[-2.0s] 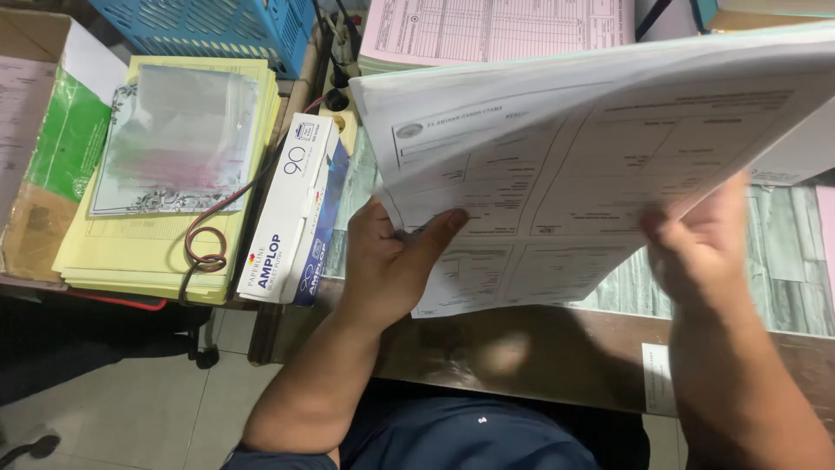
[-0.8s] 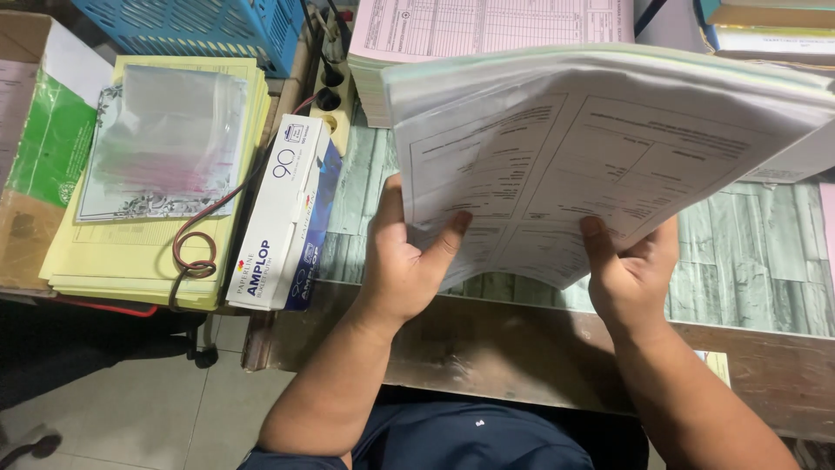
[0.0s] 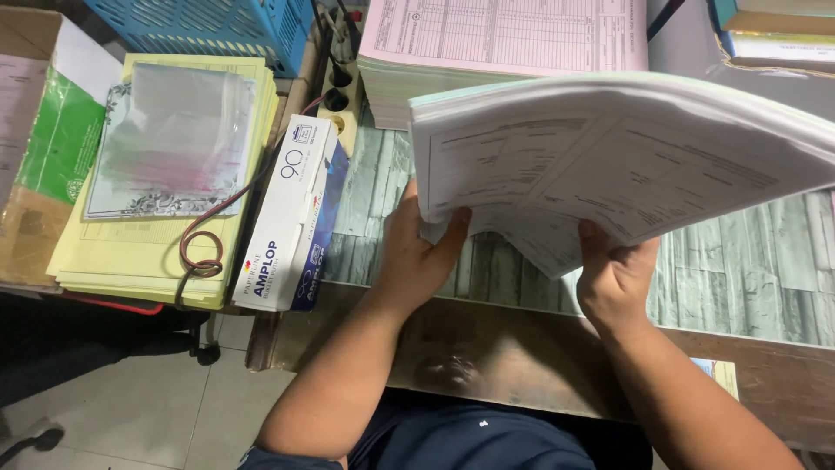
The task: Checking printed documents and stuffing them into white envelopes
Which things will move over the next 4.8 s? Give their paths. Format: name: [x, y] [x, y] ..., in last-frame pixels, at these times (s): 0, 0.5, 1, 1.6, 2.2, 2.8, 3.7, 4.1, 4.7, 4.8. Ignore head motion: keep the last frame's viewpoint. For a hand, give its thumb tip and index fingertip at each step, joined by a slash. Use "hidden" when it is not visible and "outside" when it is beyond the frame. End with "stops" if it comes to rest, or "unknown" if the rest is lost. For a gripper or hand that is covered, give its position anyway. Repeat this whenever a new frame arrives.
stack of white printed forms: [594, 163] [623, 149] [655, 135] [581, 162] [546, 139] [562, 154] [649, 232] [505, 274] stops
left hand: [467, 207]/[463, 175] [442, 285]/[465, 277] [490, 231]/[478, 197] [469, 229]/[445, 180] [447, 231]/[442, 207] [459, 203]/[455, 182] [467, 299]/[438, 257] [420, 276]/[409, 240] [408, 263]/[406, 237] [412, 262]/[411, 236]
right hand: [593, 223]/[608, 188] [650, 223]/[695, 164] [646, 203]/[672, 179] [597, 226]/[610, 202] [590, 221]/[598, 190] [589, 226]/[605, 192] [588, 313]/[556, 321] [611, 308]/[631, 304] [618, 266]/[604, 249] [605, 277]/[592, 248]

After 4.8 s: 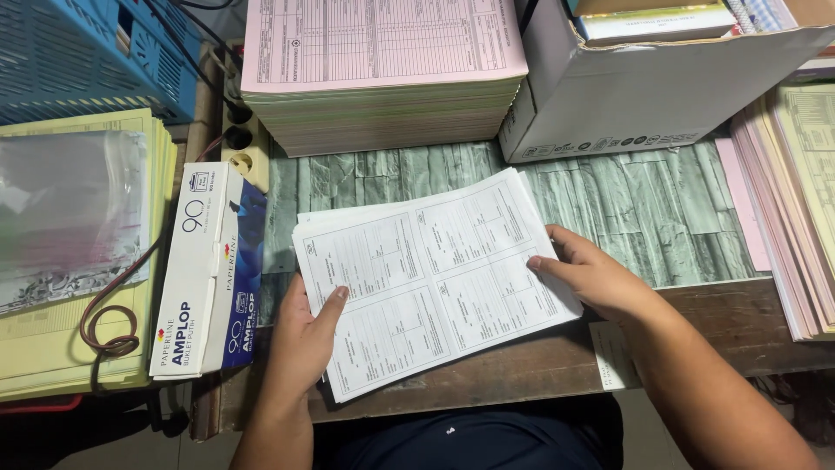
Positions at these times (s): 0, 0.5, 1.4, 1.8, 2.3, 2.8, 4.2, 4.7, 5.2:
stack of white printed forms: [434, 281] [464, 266] [462, 246] [462, 245] [463, 249] [462, 239] [452, 278] [447, 282] [441, 281]
left hand: [343, 289]/[339, 263] [334, 304]/[305, 262] [338, 290]/[304, 256] [349, 276]/[315, 253] [351, 280]/[304, 249] [352, 275]/[319, 250] [342, 291]/[336, 262] [339, 292]/[331, 261] [355, 284]/[348, 269]
right hand: [533, 262]/[518, 236] [585, 257]/[602, 237] [568, 272]/[595, 224] [556, 261]/[584, 219] [557, 263]/[583, 225] [552, 255]/[568, 219] [543, 275]/[555, 236] [552, 289]/[561, 251] [533, 276]/[530, 239]

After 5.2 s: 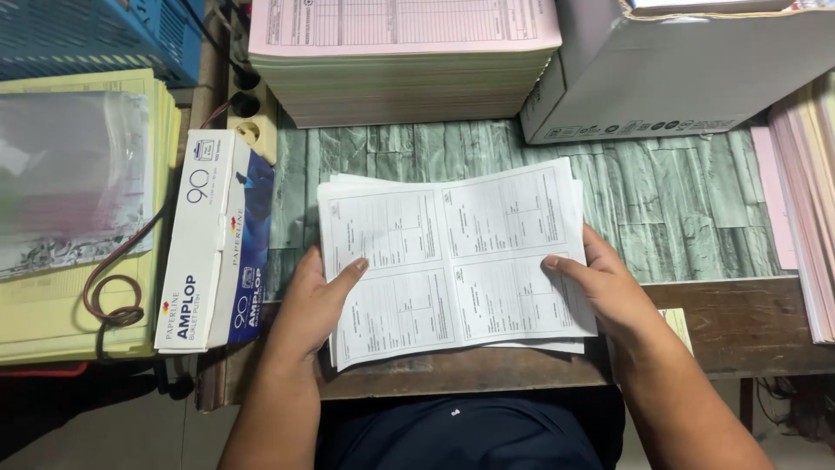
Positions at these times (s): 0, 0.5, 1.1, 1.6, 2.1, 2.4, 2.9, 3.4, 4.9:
stack of white printed forms: [453, 264] [453, 268] [461, 270] [479, 280] [463, 275] [451, 276] [462, 275] [468, 267] [477, 257]
left hand: [364, 263]/[357, 247] [344, 253]/[353, 233] [371, 306]/[381, 262] [369, 314]/[375, 247] [386, 310]/[389, 266] [369, 308]/[370, 273] [377, 326]/[374, 285] [381, 327]/[377, 284] [365, 306]/[359, 272]
right hand: [548, 262]/[547, 224] [555, 291]/[543, 227] [565, 289]/[563, 234] [559, 318]/[567, 256] [555, 323]/[545, 260] [556, 348]/[553, 283] [572, 304]/[580, 239] [560, 331]/[576, 261] [577, 294]/[592, 259]

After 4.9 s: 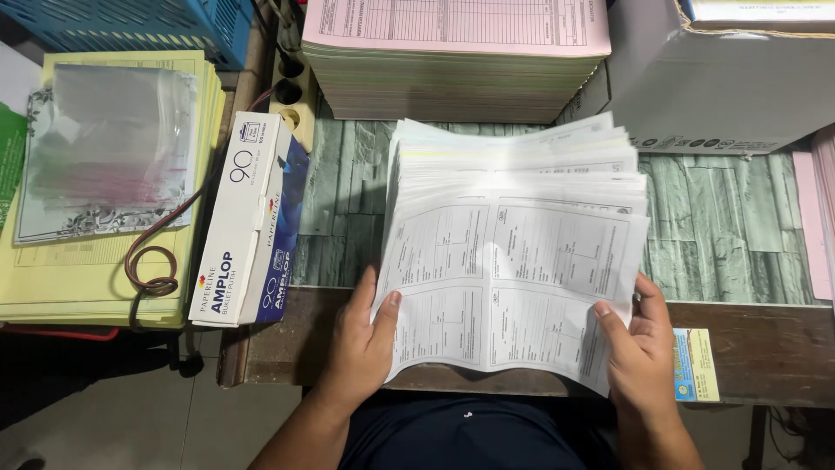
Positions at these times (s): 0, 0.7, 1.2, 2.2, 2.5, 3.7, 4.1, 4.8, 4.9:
stack of white printed forms: [506, 258] [524, 247] [526, 259] [527, 260] [527, 251] [492, 266] stops
left hand: [394, 297]/[388, 264] [358, 280]/[346, 246] [371, 289]/[344, 235] [362, 276]/[343, 229] [379, 263]/[360, 234] [585, 305]/[553, 221] [543, 303]/[500, 219] [442, 272]/[390, 204] [440, 270]/[395, 204]
right hand: [603, 303]/[620, 270] [649, 278]/[675, 249] [635, 273]/[665, 251] [641, 277]/[652, 265] [618, 270]/[625, 256] [577, 257]/[573, 235] [573, 259]/[565, 232] [577, 260]/[574, 234] [578, 259]/[576, 234]

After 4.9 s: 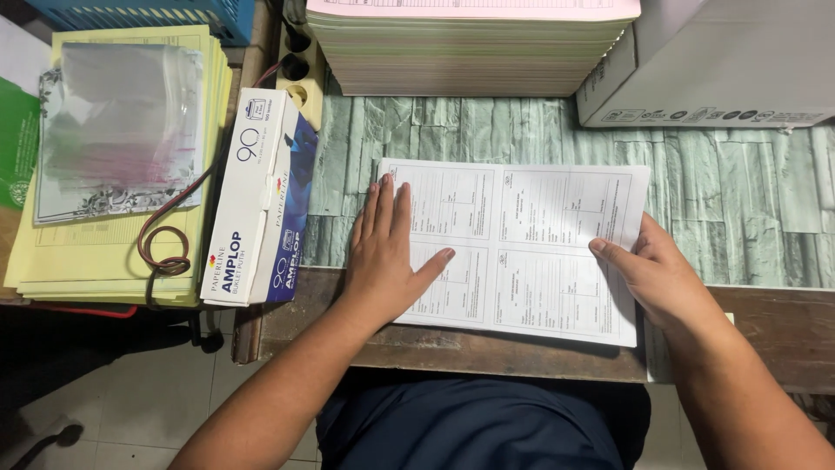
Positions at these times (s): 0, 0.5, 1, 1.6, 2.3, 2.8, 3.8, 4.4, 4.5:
stack of white printed forms: [505, 248] [520, 246] [517, 249] [682, 218] [708, 198] [696, 202] [687, 207] [566, 241] [569, 241]
left hand: [450, 252]/[404, 184] [410, 222]/[358, 167] [418, 218]/[406, 193] [572, 171]/[562, 151] [605, 162]/[592, 131] [602, 159]/[571, 124] [591, 157]/[597, 127] [491, 186]/[485, 154] [491, 185]/[493, 148]
right hand: [595, 242]/[594, 215] [619, 244]/[619, 208] [624, 247]/[644, 209] [792, 223]/[770, 181] [819, 190]/[819, 165] [807, 198]/[811, 179] [804, 220]/[796, 175] outside outside

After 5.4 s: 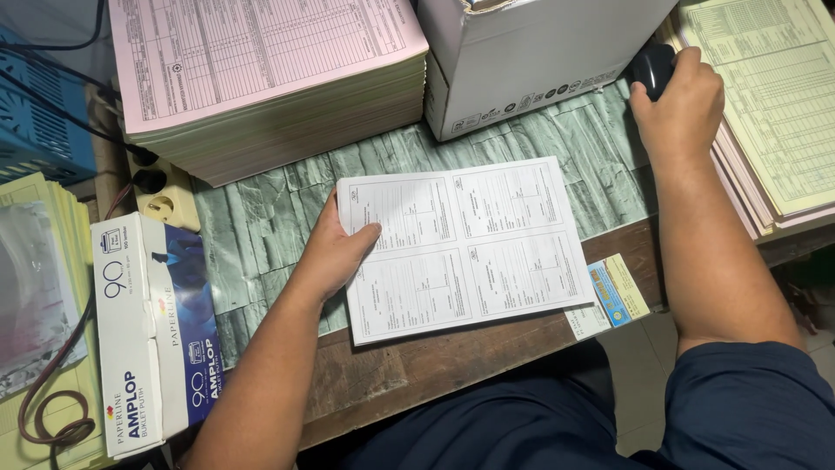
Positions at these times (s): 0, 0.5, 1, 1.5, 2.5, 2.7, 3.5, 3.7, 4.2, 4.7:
stack of white printed forms: [465, 248] [463, 247] [461, 240] [484, 261] [790, 118] outside [811, 112] [810, 111] outside [832, 110]
black computer mouse: [652, 70] [638, 87] stops
left hand: [376, 227]/[368, 190] [375, 226]/[364, 191] [364, 232]/[359, 213] [390, 232]/[380, 203] [382, 215]/[389, 206] [389, 218]/[395, 209] [423, 241]/[426, 231] stops
right hand: [638, 86]/[677, 68] [622, 101]/[659, 83] [573, 217]/[566, 188] [571, 258]/[560, 231] unknown

